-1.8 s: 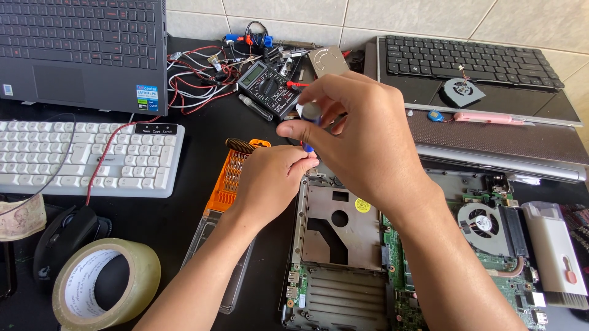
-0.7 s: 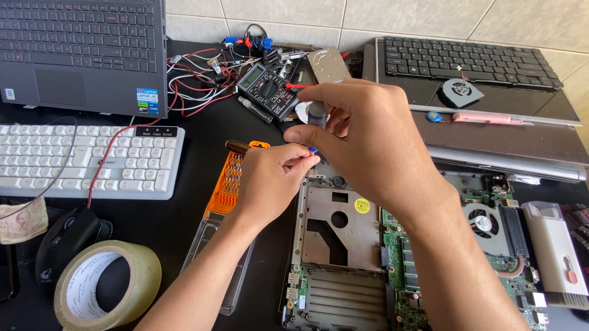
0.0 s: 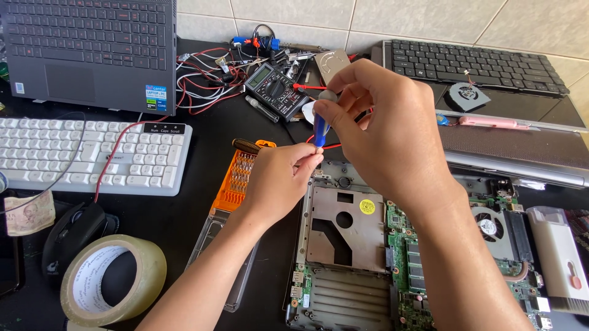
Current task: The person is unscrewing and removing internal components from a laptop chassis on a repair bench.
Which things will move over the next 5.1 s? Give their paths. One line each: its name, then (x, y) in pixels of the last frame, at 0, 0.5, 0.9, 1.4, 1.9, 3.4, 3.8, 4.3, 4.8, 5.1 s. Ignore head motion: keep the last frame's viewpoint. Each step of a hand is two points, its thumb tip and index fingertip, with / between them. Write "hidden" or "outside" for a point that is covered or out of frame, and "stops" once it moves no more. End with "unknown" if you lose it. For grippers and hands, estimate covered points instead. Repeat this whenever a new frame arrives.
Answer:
right hand: (321, 106)/(330, 101) (310, 114)/(313, 94) (326, 110)/(317, 96) (303, 118)/(320, 103) (314, 118)/(314, 102) (296, 125)/(309, 105) (314, 123)/(311, 101) (306, 123)/(300, 87) (308, 119)/(311, 102) (301, 120)/(303, 93)

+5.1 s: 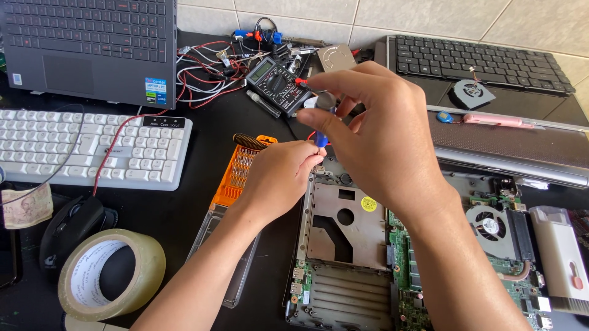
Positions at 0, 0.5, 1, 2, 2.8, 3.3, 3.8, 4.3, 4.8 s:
blue and gray precision screwdriver: (321, 139) (319, 136) (318, 137) (326, 145) (317, 142) (295, 111) (199, 224) (184, 260) (187, 258)
left hand: (316, 154)/(317, 165) (321, 155)/(319, 162) (320, 153)/(318, 162) (327, 162)/(318, 144) (316, 154)/(310, 158) (314, 147)/(312, 133) (233, 250)/(227, 244) (214, 282)/(210, 278) (218, 281)/(215, 274)
right hand: (304, 114)/(307, 86) (306, 106)/(328, 105) (301, 100)/(312, 90) (291, 108)/(362, 125) (308, 122)/(290, 114) (281, 117)/(289, 76) (306, 301)/(307, 281) (310, 313)/(309, 299) (308, 315)/(307, 299)

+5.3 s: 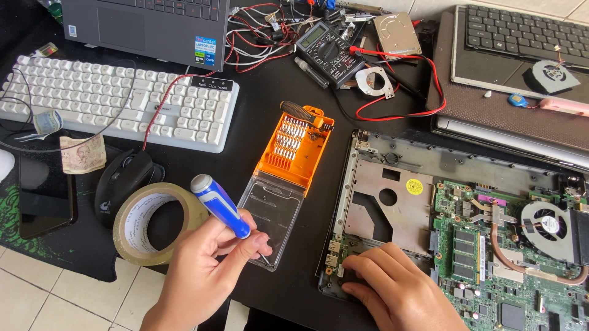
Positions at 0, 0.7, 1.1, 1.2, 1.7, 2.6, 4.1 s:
blue and gray precision screwdriver: (230, 216) (282, 203) (334, 216) (337, 215) (337, 210) outside outside
left hand: (259, 242)/(253, 235) (325, 231)/(315, 231) (370, 240)/(358, 234) (373, 239)/(361, 232) (385, 230)/(377, 231) outside outside
right hand: (346, 284)/(345, 269) (350, 276)/(348, 244) (357, 264)/(353, 246) (361, 257)/(358, 251) (366, 252)/(359, 248) (581, 208)/outside outside

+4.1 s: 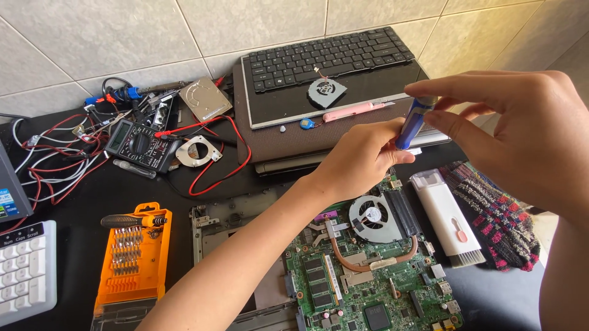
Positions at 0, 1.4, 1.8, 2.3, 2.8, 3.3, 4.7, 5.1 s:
blue and gray precision screwdriver: (409, 131) (411, 134) (408, 132) (403, 133) (408, 142) (406, 141) (413, 140) (418, 142)
left hand: (413, 157)/(409, 150) (411, 160)/(403, 161) (409, 165)/(403, 164) (397, 158)/(401, 170) (403, 164)/(407, 164) (403, 164)/(397, 172) (397, 161)/(405, 162) (387, 173)/(402, 169)
right hand: (431, 113)/(413, 93) (422, 109)/(411, 83) (406, 112)/(421, 102) (428, 106)/(402, 88) (405, 127)/(397, 97) (393, 130)/(395, 107) (408, 134)/(396, 110) (411, 147)/(413, 135)

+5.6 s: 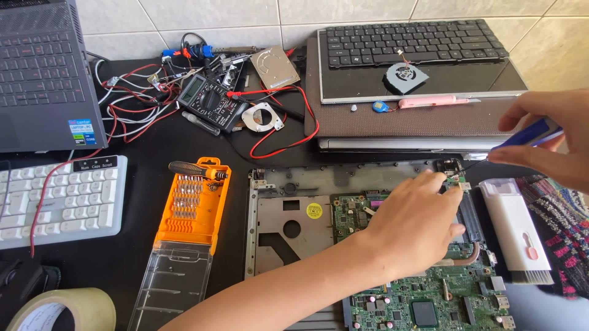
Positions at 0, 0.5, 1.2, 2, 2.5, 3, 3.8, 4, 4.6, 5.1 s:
blue and gray precision screwdriver: (515, 143) (506, 146) (508, 138) (504, 141) (507, 133) (511, 131) (439, 147) (354, 194) outside outside
left hand: (459, 231)/(447, 205) (440, 259)/(435, 219) (432, 257)/(437, 219) (433, 256)/(439, 216) (431, 254)/(441, 214) (431, 255)/(437, 220) outside/(318, 265) outside/(234, 284) outside outside
right hand: (491, 156)/(504, 139) (490, 156)/(511, 151) (487, 147)/(480, 127) (483, 137)/(484, 118) (490, 143)/(486, 113) (489, 136)/(499, 114) (416, 158)/(415, 111) (334, 217)/(326, 167) outside outside/(159, 326)

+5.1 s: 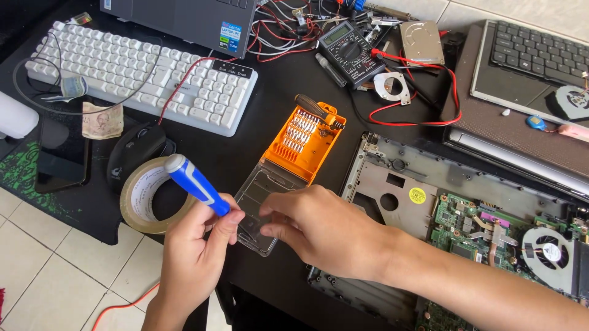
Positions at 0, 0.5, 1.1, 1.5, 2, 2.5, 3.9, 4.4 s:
blue and gray precision screwdriver: (211, 197) (221, 194) (227, 195) (225, 194) (240, 170) (290, 156) outside outside
left hand: (238, 213)/(240, 220) (244, 212)/(245, 216) (248, 215)/(249, 218) (246, 213)/(248, 218) (268, 192)/(266, 193) (320, 183)/(315, 183) outside outside
right hand: (264, 229)/(266, 223) (278, 240)/(276, 229) (286, 240)/(284, 226) (285, 241)/(284, 228) (281, 245)/(283, 224) (313, 228)/(312, 226) outside outside

